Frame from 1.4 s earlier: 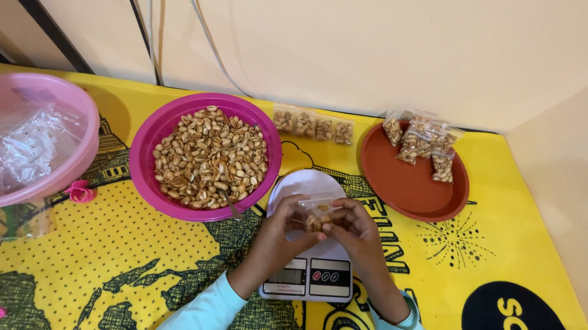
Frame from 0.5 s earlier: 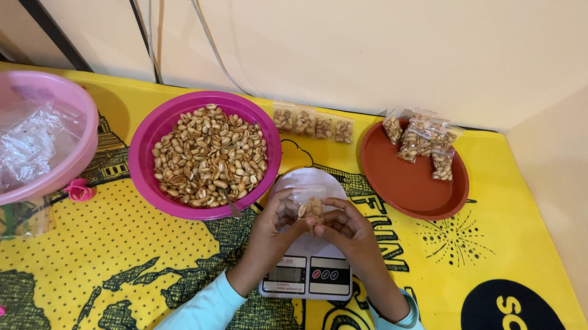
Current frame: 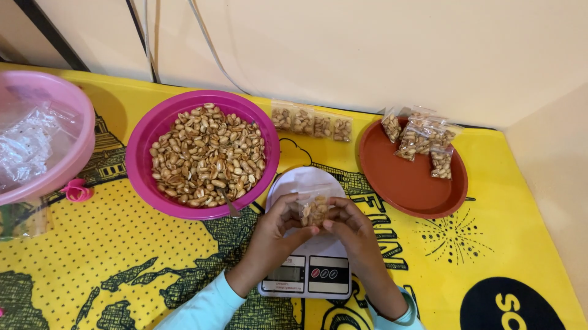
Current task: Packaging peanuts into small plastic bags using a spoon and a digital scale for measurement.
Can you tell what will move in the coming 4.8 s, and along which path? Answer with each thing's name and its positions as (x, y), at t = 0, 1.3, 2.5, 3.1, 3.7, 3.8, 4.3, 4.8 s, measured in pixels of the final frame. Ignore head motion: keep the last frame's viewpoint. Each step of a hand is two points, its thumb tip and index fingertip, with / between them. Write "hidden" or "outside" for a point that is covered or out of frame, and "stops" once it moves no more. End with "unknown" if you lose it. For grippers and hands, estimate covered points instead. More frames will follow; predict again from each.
small clear bag of peanuts: (314, 208) (311, 209) (312, 210) (314, 211) (312, 215) (310, 215) (312, 222) (311, 225)
left hand: (316, 230)/(306, 198) (316, 230)/(306, 200) (310, 222)/(303, 198) (311, 223)/(300, 195) (308, 222)/(301, 196) (308, 224)/(303, 196) (311, 223)/(307, 226) (312, 223)/(311, 224)

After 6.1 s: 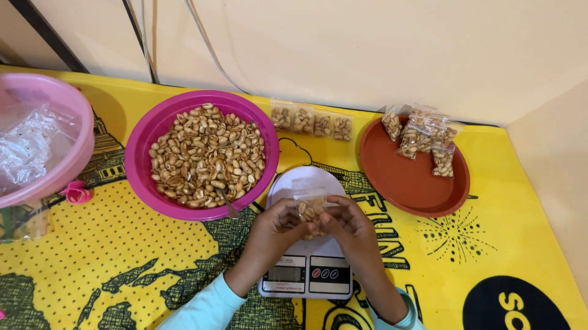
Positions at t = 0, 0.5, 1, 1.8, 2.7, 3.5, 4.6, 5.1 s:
small clear bag of peanuts: (312, 214) (309, 208) (302, 199) (305, 200) (307, 212) (332, 188) (320, 118) (319, 119)
left hand: (314, 227)/(312, 207) (312, 224)/(309, 206) (308, 218)/(300, 200) (312, 225)/(299, 197) (303, 213)/(305, 202) (286, 203)/(298, 197) (285, 200)/(294, 196) (284, 199)/(294, 194)
right hand: (323, 219)/(326, 201) (324, 219)/(329, 196) (319, 222)/(327, 191) (320, 220)/(328, 197) (317, 225)/(321, 203) (341, 202)/(344, 177) (332, 124)/(329, 109) (329, 124)/(327, 111)

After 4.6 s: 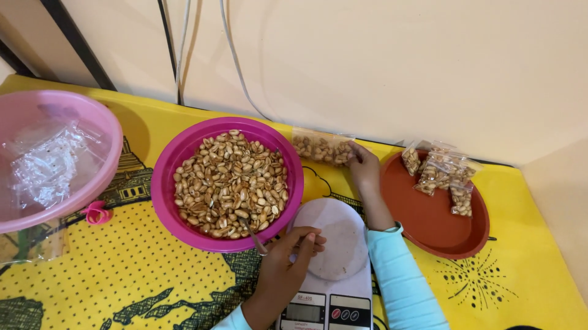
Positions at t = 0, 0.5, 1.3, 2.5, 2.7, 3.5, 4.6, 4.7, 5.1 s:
small clear bag of peanuts: (411, 159) (411, 159) (411, 159) (361, 210) (334, 231) (333, 242) stops
left hand: (311, 238)/(319, 233) (310, 236)/(318, 231) (311, 236)/(319, 231) (317, 243)/(322, 237) (318, 244)/(321, 237) (317, 244)/(320, 251) (322, 248)/(321, 254) stops
right hand: (353, 157)/(349, 142) (349, 157)/(347, 144) (375, 152)/(375, 136) (374, 210)/(377, 197) (330, 251)/(328, 243) (374, 249)/(372, 242) (365, 253)/(369, 239) (366, 254)/(367, 255) (366, 256)/(364, 255)

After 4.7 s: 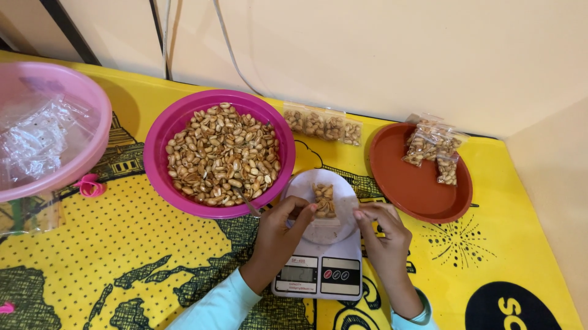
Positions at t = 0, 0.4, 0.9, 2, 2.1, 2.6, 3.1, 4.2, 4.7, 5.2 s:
small clear bag of peanuts: (324, 204) (324, 204) (324, 204) (330, 211) (330, 210) (326, 216) (326, 221) (335, 228) (337, 227) (335, 224)
left hand: (314, 209)/(314, 215) (314, 209)/(314, 215) (315, 210)/(316, 214) (332, 230)/(333, 231) (330, 229)/(331, 235) (329, 236)/(317, 244) (332, 236)/(325, 243) (339, 241)/(339, 211) (339, 238)/(338, 219) (334, 235)/(336, 215)
right hand: (356, 214)/(357, 215) (356, 216)/(354, 215) (331, 230)/(333, 218) (333, 234)/(351, 239) (333, 234)/(347, 234) (335, 234)/(336, 240) (347, 230)/(348, 231) (339, 239)/(340, 233) (342, 240)/(340, 232) (349, 224)/(343, 226)

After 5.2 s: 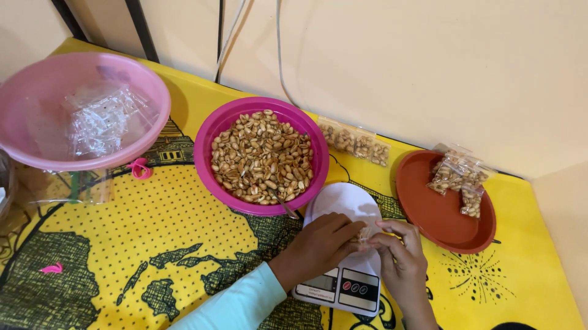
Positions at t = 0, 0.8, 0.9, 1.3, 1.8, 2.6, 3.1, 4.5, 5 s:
small clear bag of peanuts: (364, 236) (357, 222) (359, 223) (358, 224) (358, 223) (357, 222) (352, 221) (358, 219) (353, 217)
metal spoon: (285, 204) (285, 204) (284, 201) (281, 202) (316, 178) (414, 227) (403, 225) (389, 224) (396, 223)
left hand: (363, 246)/(366, 227) (338, 195)/(320, 192) (319, 198)/(302, 196) (317, 197)/(308, 186) (348, 219)/(345, 208) (356, 237)/(356, 208) (339, 233)/(351, 210) (341, 227)/(354, 214) (339, 224)/(350, 212)
right hand: (377, 238)/(371, 239) (298, 215)/(301, 192) (308, 204)/(319, 188) (309, 202)/(319, 193) (338, 205)/(331, 196) (444, 225)/(441, 226) (429, 227)/(429, 227) (413, 222)/(410, 223) (421, 223)/(418, 224)

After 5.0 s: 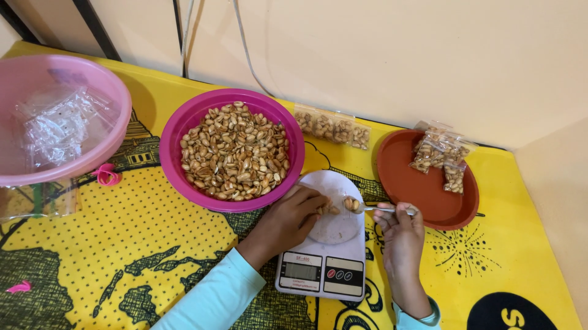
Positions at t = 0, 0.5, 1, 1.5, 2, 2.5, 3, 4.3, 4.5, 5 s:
metal spoon: (377, 208) (396, 206) (345, 178) (383, 186) (385, 205) (365, 212) (365, 210) (380, 207) (387, 206) (379, 200)
right hand: (402, 206)/(399, 207) (425, 206)/(423, 207) (376, 181)/(373, 174) (416, 190)/(400, 185) (416, 204)/(403, 204) (391, 210)/(379, 212) (393, 206)/(383, 206) (414, 203)/(403, 202) (421, 203)/(411, 202) (411, 204)/(407, 202)

